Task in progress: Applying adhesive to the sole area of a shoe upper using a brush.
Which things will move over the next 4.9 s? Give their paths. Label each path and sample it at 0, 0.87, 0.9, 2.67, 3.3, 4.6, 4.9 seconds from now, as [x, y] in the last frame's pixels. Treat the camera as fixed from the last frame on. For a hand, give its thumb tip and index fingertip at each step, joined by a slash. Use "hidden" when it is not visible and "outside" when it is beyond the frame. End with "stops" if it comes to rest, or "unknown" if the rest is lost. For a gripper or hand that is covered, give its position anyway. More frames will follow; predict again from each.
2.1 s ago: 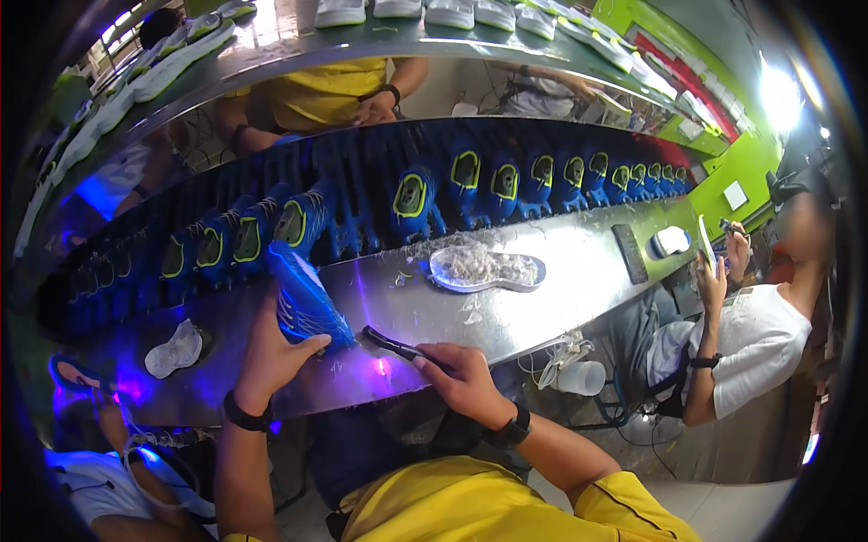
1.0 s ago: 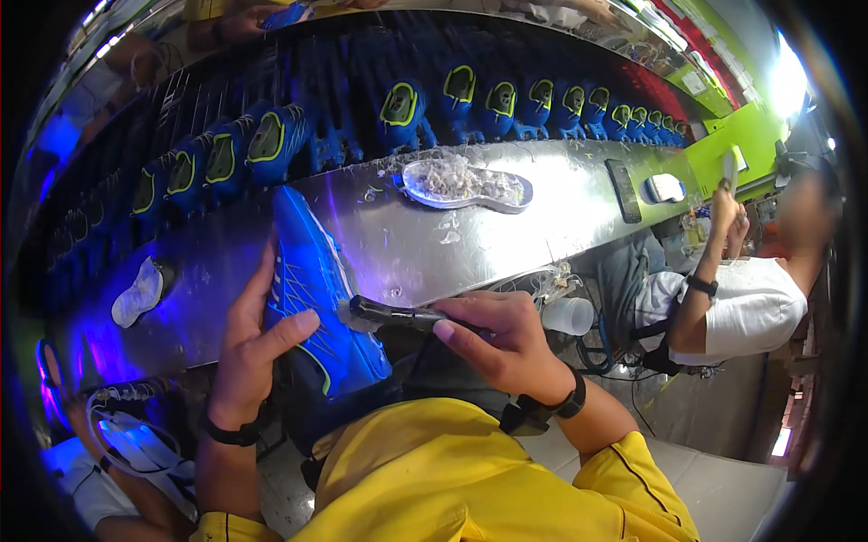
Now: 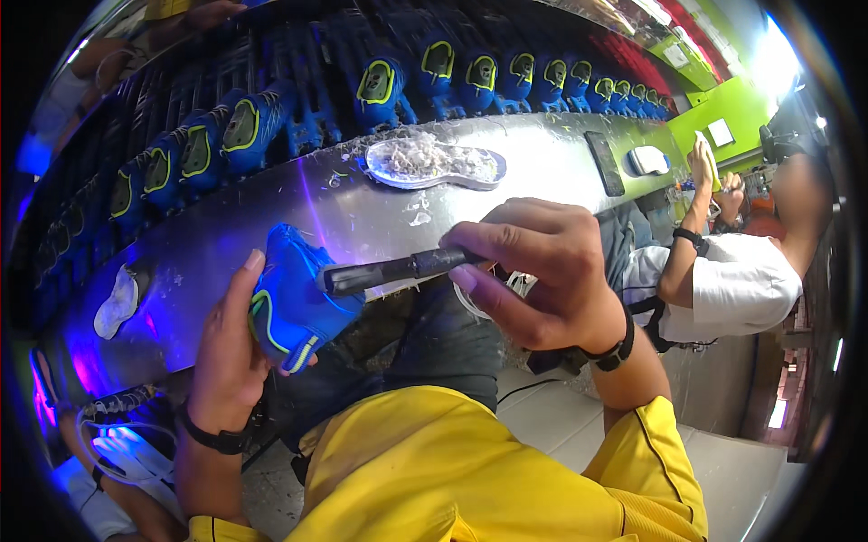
black adhesive brush: [393, 272] [444, 245] [445, 245] [492, 227] [464, 197] [494, 209] [463, 228]
blue shoe upper with lime trim: [298, 298] [340, 300] [341, 299] [371, 260] [397, 241] [401, 58] [401, 58]
blue shoe upper with lime trim: [201, 149] [201, 149] [201, 149] [201, 149] [201, 149] [273, 144] [254, 178]
left hand: [257, 262]/[293, 268] [311, 299]/[355, 307] [313, 299]/[358, 308] [317, 252]/[378, 266] [336, 233]/[381, 211] [268, 96]/[257, 66] [175, 147]/[197, 116]
right hand: [468, 275]/[458, 243] [502, 251]/[488, 214] [502, 251]/[487, 214] [539, 233]/[539, 203] [501, 218]/[498, 220] [514, 251]/[504, 242] [482, 271]/[478, 257]

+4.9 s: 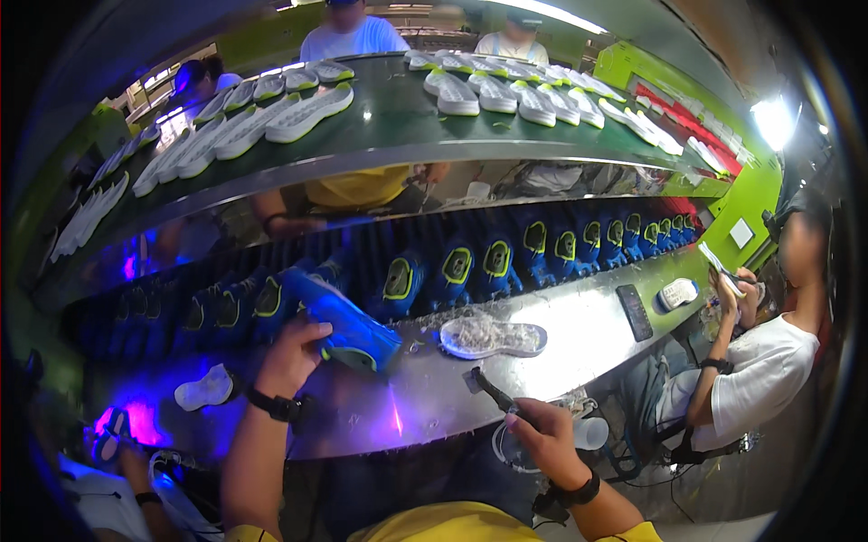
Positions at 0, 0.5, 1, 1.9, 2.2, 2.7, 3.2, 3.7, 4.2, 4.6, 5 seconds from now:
black adhesive brush: [496, 394] [428, 404] [400, 419] [438, 451] [433, 424] [400, 398] [407, 411] [416, 425] [423, 443] [444, 437] [450, 416]
blue shoe upper with lime trim: [339, 322] [361, 425] [359, 440] [390, 426] [391, 410] [356, 380] [333, 372] [371, 435] [374, 429] [374, 419] [386, 422]
left hand: [324, 325]/[332, 302] [370, 441]/[355, 402] [371, 457]/[357, 435] [397, 436]/[382, 399] [386, 422]/[382, 380] [366, 410]/[356, 364] [342, 402]/[314, 346] [366, 448]/[348, 391] [363, 440]/[351, 385] [356, 405]/[359, 381] [363, 415]/[387, 417]
right hand: [506, 419]/[506, 411] [448, 418]/[451, 429] [417, 427]/[418, 432] [457, 461]/[453, 449] [461, 437]/[461, 420] [420, 409]/[416, 397] [423, 424]/[423, 415] [440, 437]/[439, 426] [454, 450]/[450, 439] [478, 445]/[475, 432] [493, 421]/[485, 401]

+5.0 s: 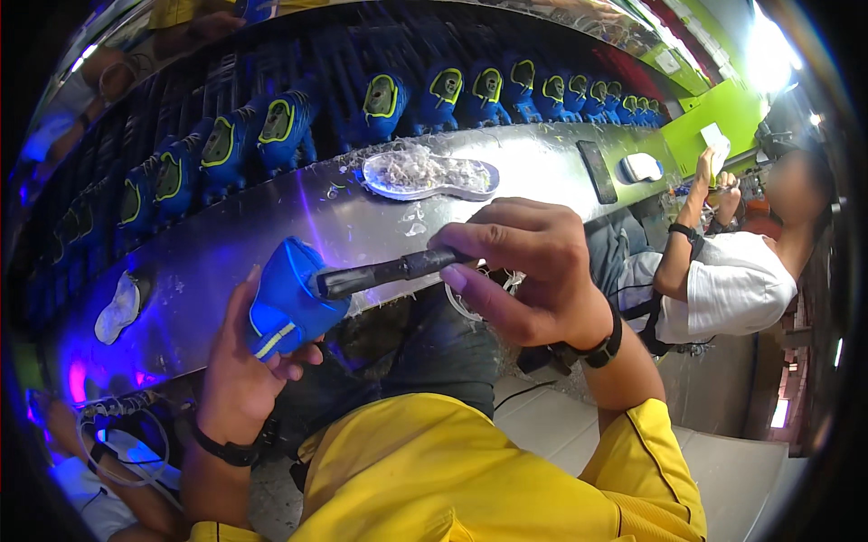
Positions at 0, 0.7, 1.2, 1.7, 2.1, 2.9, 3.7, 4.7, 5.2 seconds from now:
black adhesive brush: [384, 272] [416, 259] [446, 232] [514, 180] [521, 189] [395, 248] [307, 269] [341, 331] [340, 256]
blue shoe upper with lime trim: [294, 298] [322, 296] [384, 245] [386, 49] [397, 65] stops
blue shoe upper with lime trim: [224, 141] [224, 141] [224, 141] [224, 141] [224, 164] [231, 231] [275, 334] [281, 309] [292, 259]
left hand: [252, 292]/[294, 289] [302, 302]/[350, 317] [341, 220]/[372, 204] [390, 54]/[377, 22] [332, 55]/[332, 34] [243, 247]/[198, 190] [277, 336]/[243, 312] [291, 313]/[259, 260] [276, 258]/[263, 199]
right hand: [461, 278]/[445, 241] [464, 266]/[446, 240] [483, 239]/[473, 236] [539, 199]/[524, 200] [547, 208]/[530, 206] [427, 271]/[423, 261] [329, 279]/[331, 276] [375, 345]/[364, 329] [386, 270]/[380, 245]

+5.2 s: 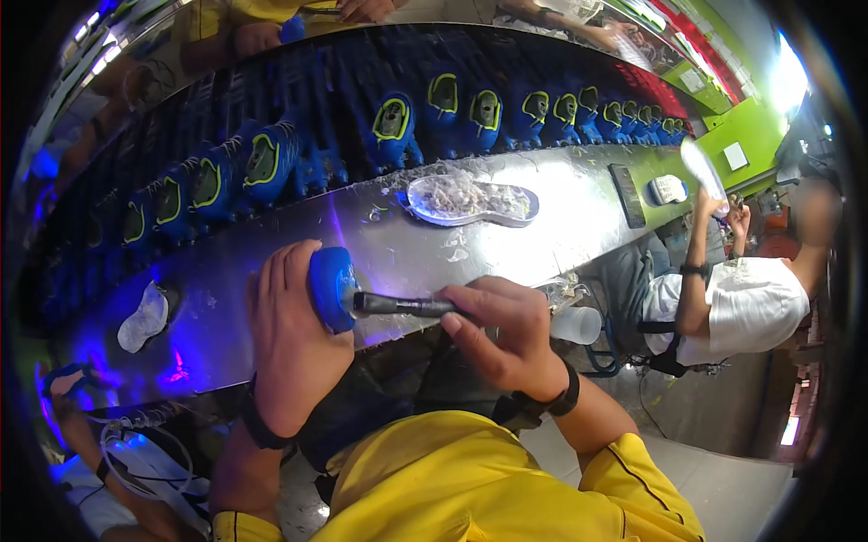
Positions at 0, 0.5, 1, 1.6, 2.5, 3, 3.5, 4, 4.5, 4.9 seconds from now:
black adhesive brush: [403, 306] [345, 278] [374, 306] [378, 320] [434, 367] [453, 336] [471, 309] [481, 317] [465, 327] [517, 225]
blue shoe upper with lime trim: [332, 287] [283, 245] [272, 260] [321, 360] [318, 332] [336, 337] [357, 346] [368, 347] [354, 336] [343, 308]
left hand: [330, 300]/[319, 244] [302, 293]/[282, 228] [284, 303]/[235, 220] [318, 402]/[286, 304] [291, 316]/[300, 279] [323, 346]/[350, 337] [356, 348]/[403, 357] [362, 347]/[419, 357] [345, 325]/[393, 324] [350, 310]/[389, 318]
right hand: [448, 321]/[443, 296] [373, 294]/[368, 276] [398, 324]/[396, 309] [424, 344]/[420, 322] [496, 377]/[489, 353] [518, 335]/[512, 312] [515, 312]/[500, 287] [519, 320]/[509, 301] [507, 329]/[501, 320] [551, 239]/[520, 251]

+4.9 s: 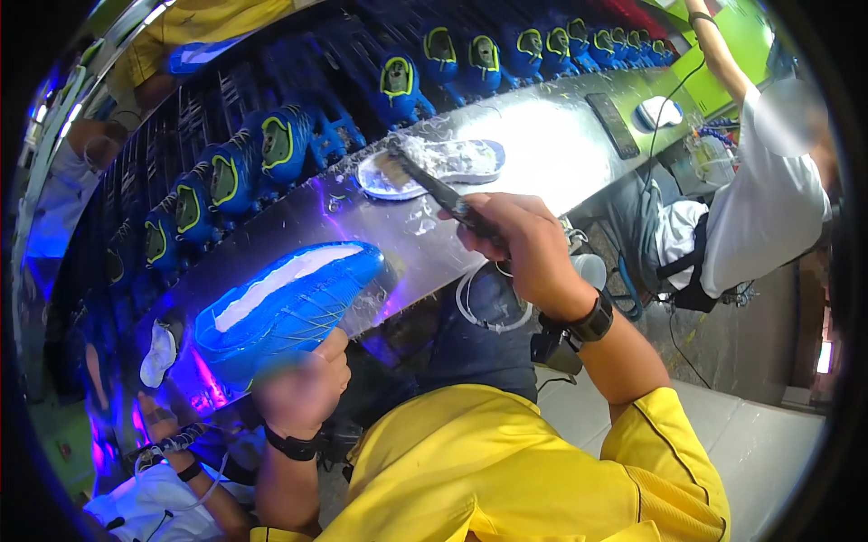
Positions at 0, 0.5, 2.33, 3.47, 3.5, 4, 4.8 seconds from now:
black adhesive brush: [437, 190] [530, 153] [354, 284] [337, 363] [337, 363] [362, 363] [296, 275]
blue shoe upper with lime trim: [285, 312] [300, 181] [385, 80] stops
blue shoe upper with lime trim: [231, 178] [231, 178] [314, 325] [324, 344] [324, 344] [328, 316] [292, 258]
left hand: [281, 316]/[313, 318] [265, 179]/[312, 167] [298, 360]/[240, 323] [310, 375]/[264, 350] [311, 374]/[264, 347] [314, 346]/[257, 305] [267, 308]/[231, 247]
right hand: [482, 197]/[448, 218] [568, 161]/[531, 176] [386, 302]/[388, 302] [370, 373]/[364, 365] [372, 375]/[363, 365] [398, 376]/[386, 356] [329, 290]/[322, 271]

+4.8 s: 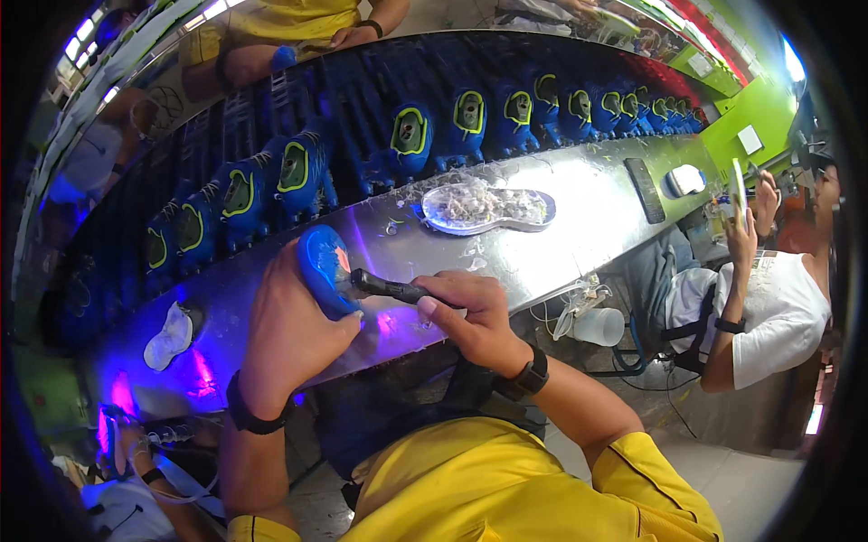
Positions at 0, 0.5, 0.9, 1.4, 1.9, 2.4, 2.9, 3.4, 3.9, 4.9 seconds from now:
black adhesive brush: [389, 287] [404, 307] [398, 311] [427, 310] [437, 353] [449, 341] [449, 361] [462, 342] [472, 316] [509, 310]
blue shoe upper with lime trim: [327, 271] [309, 255] [347, 335] [364, 351] [358, 332] [347, 315] [342, 325] [361, 335] [373, 332] [401, 345]
left hand: [349, 313]/[324, 248] [326, 305]/[282, 223] [352, 360]/[309, 278] [376, 388]/[336, 291] [351, 354]/[323, 272] [339, 326]/[315, 254] [333, 331]/[308, 258] [327, 308]/[343, 284] [328, 302]/[348, 291] [394, 361]/[413, 357]
right hand: [422, 305]/[414, 288] [428, 322]/[425, 306] [433, 332]/[426, 316] [464, 328]/[459, 311] [476, 361]/[468, 348] [494, 351]/[488, 331] [494, 369]/[488, 353] [524, 346]/[516, 321] [530, 323]/[525, 300] [564, 303]/[556, 274]

